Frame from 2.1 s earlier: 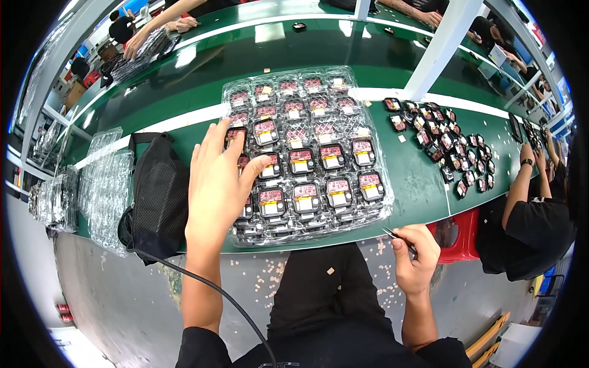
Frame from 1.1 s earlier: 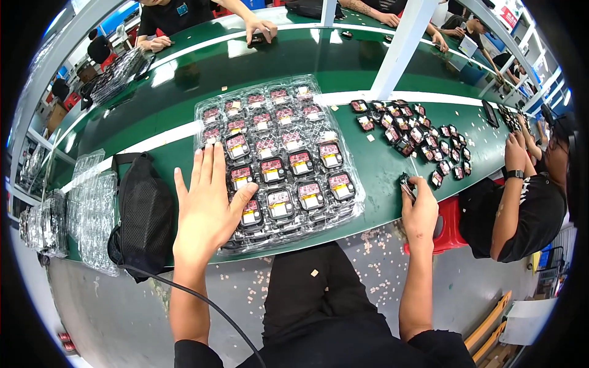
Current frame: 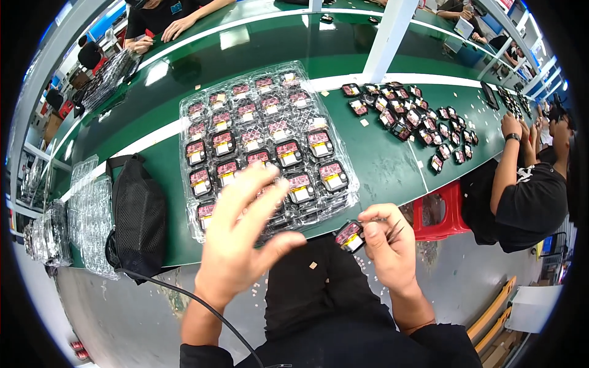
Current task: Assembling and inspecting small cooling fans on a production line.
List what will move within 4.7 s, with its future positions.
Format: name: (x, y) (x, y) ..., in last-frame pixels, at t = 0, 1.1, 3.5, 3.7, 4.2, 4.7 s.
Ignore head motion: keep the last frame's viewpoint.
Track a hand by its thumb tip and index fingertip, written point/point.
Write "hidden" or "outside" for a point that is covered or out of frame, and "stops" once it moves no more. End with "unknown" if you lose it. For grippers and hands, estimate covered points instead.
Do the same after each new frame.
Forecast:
metal tweezers: (379, 227) (327, 245) (313, 262) (314, 262) (341, 263) (254, 138)
small black module with red circuit board: (350, 236) (294, 267) (300, 271) (300, 269) (299, 273) (243, 144)
left hand: (299, 239)/(283, 183) (306, 289)/(300, 246) (315, 287)/(298, 251) (318, 286)/(298, 250) (316, 274)/(290, 253) (296, 264)/(257, 243)
right hand: (365, 226)/(360, 218) (331, 261)/(331, 237) (323, 263)/(327, 260) (322, 263)/(326, 259) (323, 279)/(326, 255) (269, 139)/(254, 129)

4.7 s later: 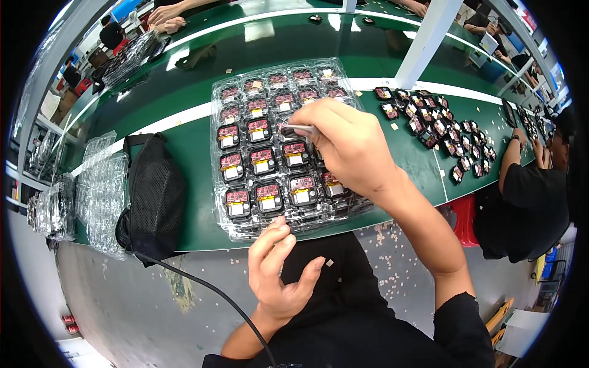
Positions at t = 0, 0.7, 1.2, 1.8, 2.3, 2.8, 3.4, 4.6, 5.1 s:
metal tweezers: (296, 128) (295, 139) (390, 122) (375, 171) (341, 249) (330, 239) (330, 243) (331, 241) (327, 245)
small black module with red circuit board: (389, 110) (389, 110) (394, 113) (384, 207) (318, 250) stops
left hand: (322, 259)/(289, 234) (334, 266)/(317, 247) (340, 271)/(326, 254) (357, 265)/(342, 223) (313, 269)/(308, 225) (307, 268)/(305, 224) (323, 267)/(307, 226) (315, 263)/(308, 227) (317, 263)/(307, 226)
right hand: (311, 131)/(299, 118) (321, 136)/(297, 130) (394, 128)/(399, 123) (376, 226)/(400, 207) (328, 267)/(341, 236) (339, 248)/(345, 235) (342, 253)/(346, 240) (338, 246)/(344, 238) (337, 251)/(341, 244)

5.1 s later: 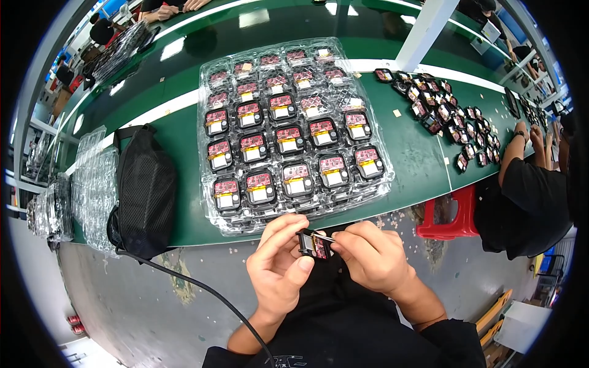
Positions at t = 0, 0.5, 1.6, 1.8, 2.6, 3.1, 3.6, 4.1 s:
metal tweezers: (325, 238) (349, 259) (323, 120) (322, 123) (374, 114) (373, 268) (359, 286) (333, 247)
small black module with red circuit board: (314, 245) (321, 248) (317, 103) stops
small black module with red circuit board: (384, 75) (384, 75) (384, 75) (384, 75) (379, 109) (339, 240) (322, 265) (312, 254)
left hand: (313, 259)/(302, 219) (341, 263)/(307, 234) (323, 264)/(307, 242) (324, 263)/(308, 240) (328, 268)/(310, 241) (331, 274)/(320, 224) (324, 290)/(316, 230) (305, 276)/(301, 224)
right hand: (335, 245)/(340, 237) (318, 268)/(321, 238) (350, 123)/(324, 110) (353, 125)/(322, 111) (374, 119)/(385, 114) (339, 266)/(352, 231) (327, 299)/(337, 255) (341, 252)/(338, 240)

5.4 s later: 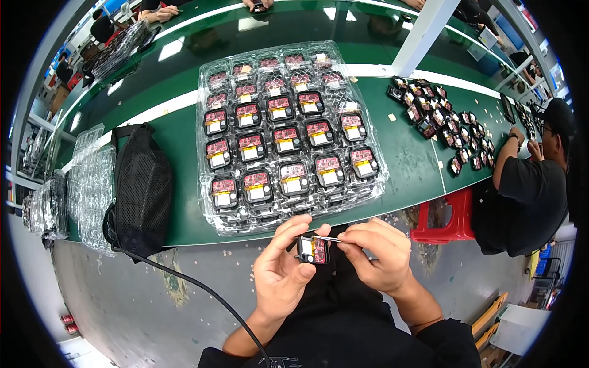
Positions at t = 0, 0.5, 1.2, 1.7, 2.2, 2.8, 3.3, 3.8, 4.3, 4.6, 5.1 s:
metal tweezers: (328, 238) (327, 238) (330, 239) (356, 262) (348, 102) (395, 122) (444, 178) hidden hidden hidden (337, 251)
small black module with red circuit board: (313, 249) (312, 247) (314, 248) (322, 263) (344, 102) (340, 96) stops
small black module with red circuit board: (455, 167) (455, 167) (455, 167) (455, 167) (455, 167) (455, 167) (446, 169) (352, 252) (367, 262) (334, 264) (328, 258)
left hand: (309, 269)/(301, 221) (313, 267)/(301, 219) (317, 268)/(309, 219) (334, 274)/(303, 241) (339, 279)/(305, 248) (337, 277)/(314, 247) (330, 273)/(325, 265) (353, 276)/(366, 272) (343, 281)/(359, 262) (335, 287)/(329, 244) (311, 275)/(319, 236)
right hand: (340, 244)/(344, 238) (340, 241)/(344, 236) (340, 245)/(343, 238) (331, 276)/(340, 245) (355, 111)/(348, 99) (401, 130)/(391, 106) (440, 176)/(449, 175) (350, 270)/(352, 263) (345, 271)/(355, 270) (362, 266)/(350, 256) (347, 259)/(355, 248)

